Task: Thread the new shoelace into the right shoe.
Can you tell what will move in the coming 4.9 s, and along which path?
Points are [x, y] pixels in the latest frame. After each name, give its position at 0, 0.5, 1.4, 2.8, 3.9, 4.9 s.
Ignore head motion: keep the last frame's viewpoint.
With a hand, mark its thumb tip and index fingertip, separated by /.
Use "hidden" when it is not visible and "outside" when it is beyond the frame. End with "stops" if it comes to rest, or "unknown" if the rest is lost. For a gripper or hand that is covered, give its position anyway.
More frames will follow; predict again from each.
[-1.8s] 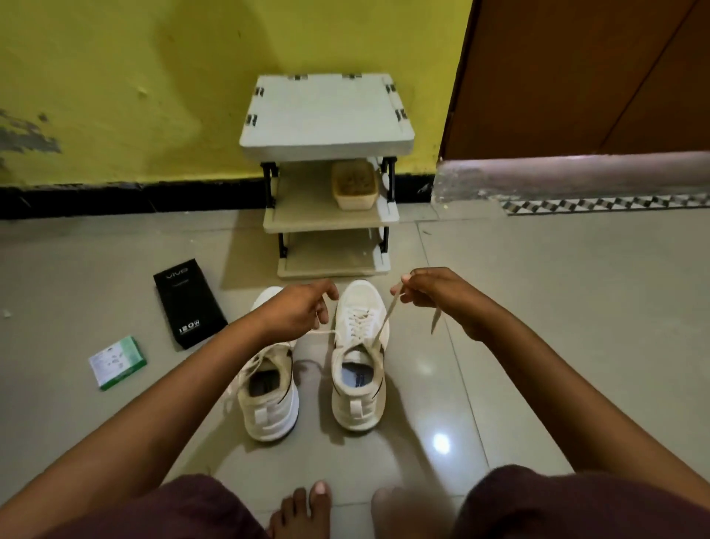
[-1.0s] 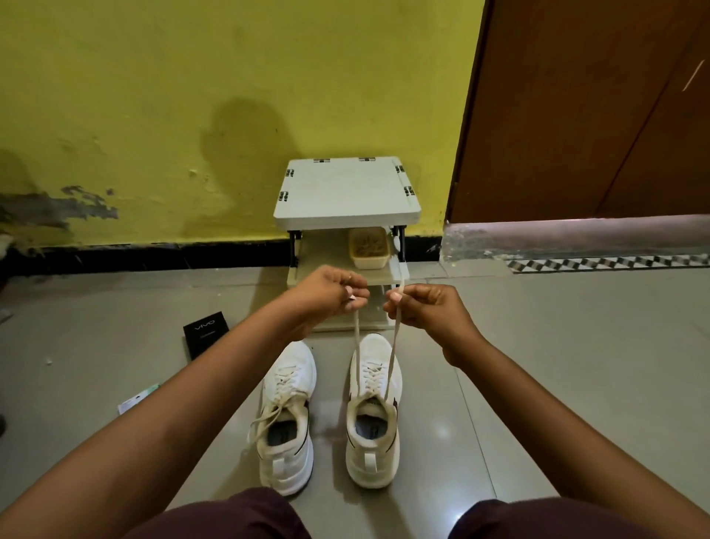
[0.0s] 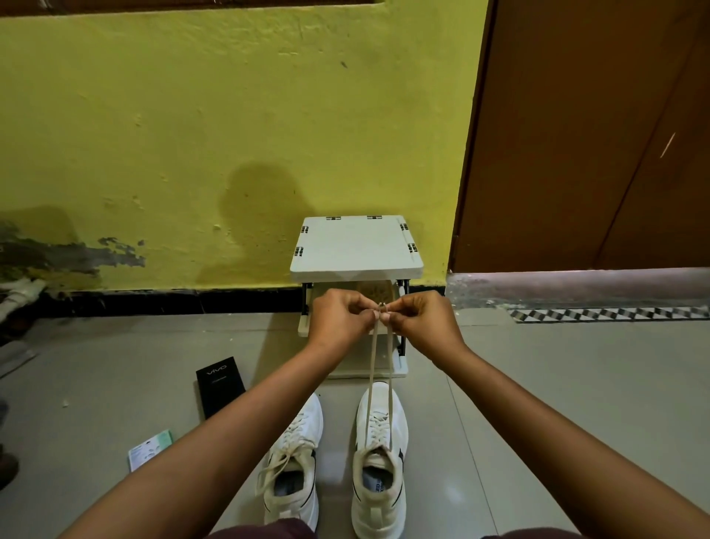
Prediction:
white shoelace: [379, 406] [377, 406] [375, 393] [375, 405] [376, 436] [380, 451]
left hand: [377, 309]/[378, 308] [369, 320]/[375, 320] [367, 379]/[379, 371] [373, 387]/[378, 387] [350, 429]/[342, 421] [350, 441]/[351, 423]
right hand: [380, 311]/[381, 306] [383, 319]/[375, 313] [372, 373]/[375, 370] [377, 382]/[378, 386] [396, 434]/[405, 430] [414, 456]/[413, 433]

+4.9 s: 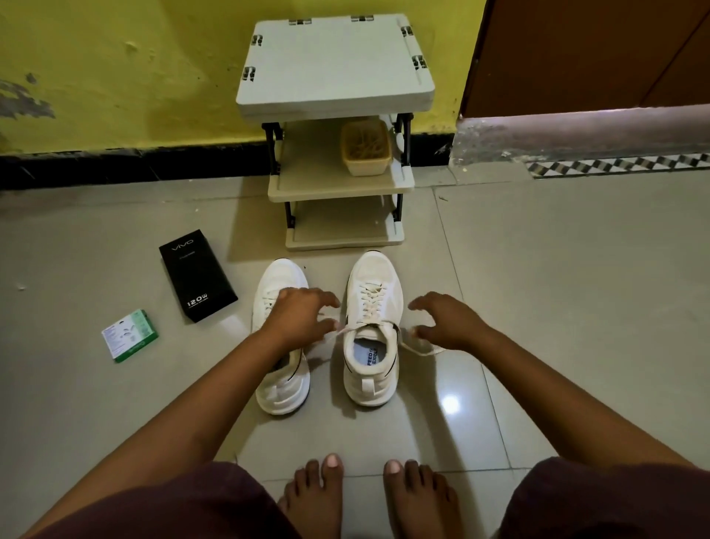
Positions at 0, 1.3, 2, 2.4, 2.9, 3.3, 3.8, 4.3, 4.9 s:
white shoelace: [372, 325] [367, 308] [368, 312] [372, 312] [371, 317] [370, 317] [374, 320] [378, 319] [370, 326]
left hand: [338, 318]/[339, 298] [345, 275]/[353, 281] [359, 315]/[365, 302] [368, 313]/[375, 307] [368, 307]/[365, 309] [368, 330]/[369, 324] [371, 322]/[358, 301] [380, 319]/[370, 312] [322, 318]/[324, 322]
right hand: [410, 328]/[409, 305] [386, 274]/[379, 289] [370, 316]/[372, 299] [368, 307]/[378, 308] [370, 317]/[376, 313] [369, 310]/[381, 310] [381, 308]/[391, 306] [378, 316]/[385, 311] [405, 319]/[417, 323]

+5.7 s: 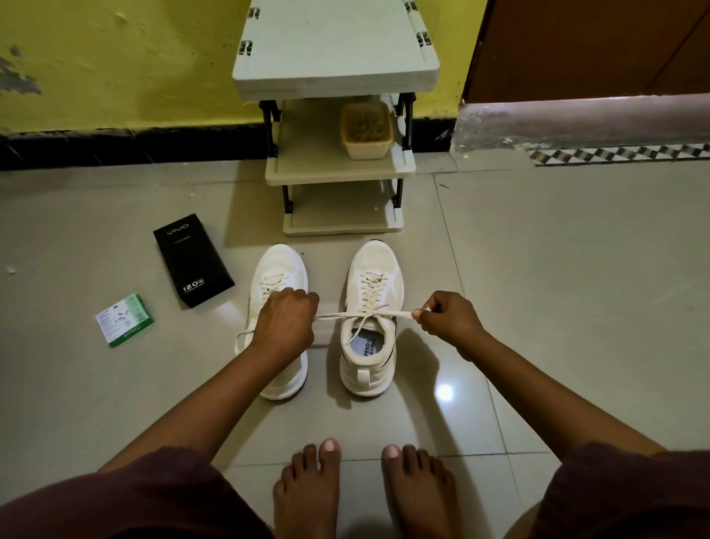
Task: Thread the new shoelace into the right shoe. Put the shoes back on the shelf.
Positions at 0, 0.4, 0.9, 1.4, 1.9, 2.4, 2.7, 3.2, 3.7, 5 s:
white shoelace: [369, 315] [368, 315] [367, 314] [368, 314] [368, 313] [367, 307] [389, 268] outside outside hidden
white sneaker, right foot: [371, 319] [371, 319] [371, 319] [371, 319] [369, 316] [367, 316] [384, 286] [439, 6] outside [382, 26]
white sneaker, left foot: [278, 320] [278, 320] [278, 320] [278, 320] [279, 321] [305, 316] [306, 283] [289, 4] outside [311, 34]
left hand: [299, 314]/[306, 307] [305, 319]/[310, 305] [303, 318]/[308, 307] [296, 312]/[298, 308] [287, 367]/[287, 340] [315, 354]/[314, 331] [318, 335]/[316, 297] outside outside [91, 270]/[82, 256]
right hand: [414, 311]/[424, 315] [415, 309]/[428, 313] [418, 299]/[428, 303] [396, 300]/[406, 293] [352, 365]/[346, 336] [352, 361]/[356, 344] [367, 343]/[362, 316] [438, 12]/outside outside [191, 267]/[187, 231]

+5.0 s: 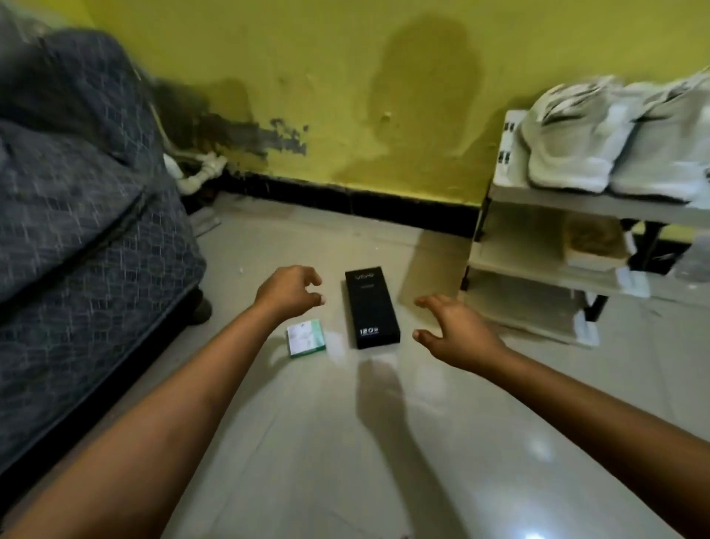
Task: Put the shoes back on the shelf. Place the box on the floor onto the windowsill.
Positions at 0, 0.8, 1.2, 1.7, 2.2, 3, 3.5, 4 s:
black Vivo box: [372, 307] [372, 290] [401, 135] outside hidden outside outside outside
small green and white box: [305, 337] [311, 315] [316, 180] hidden hidden outside outside outside
left hand: [325, 298]/[318, 283] [327, 322]/[305, 302] [335, 189]/[309, 176] unknown
right hand: [410, 327]/[410, 292] [355, 314]/[377, 277] [375, 165]/[439, 119] unknown

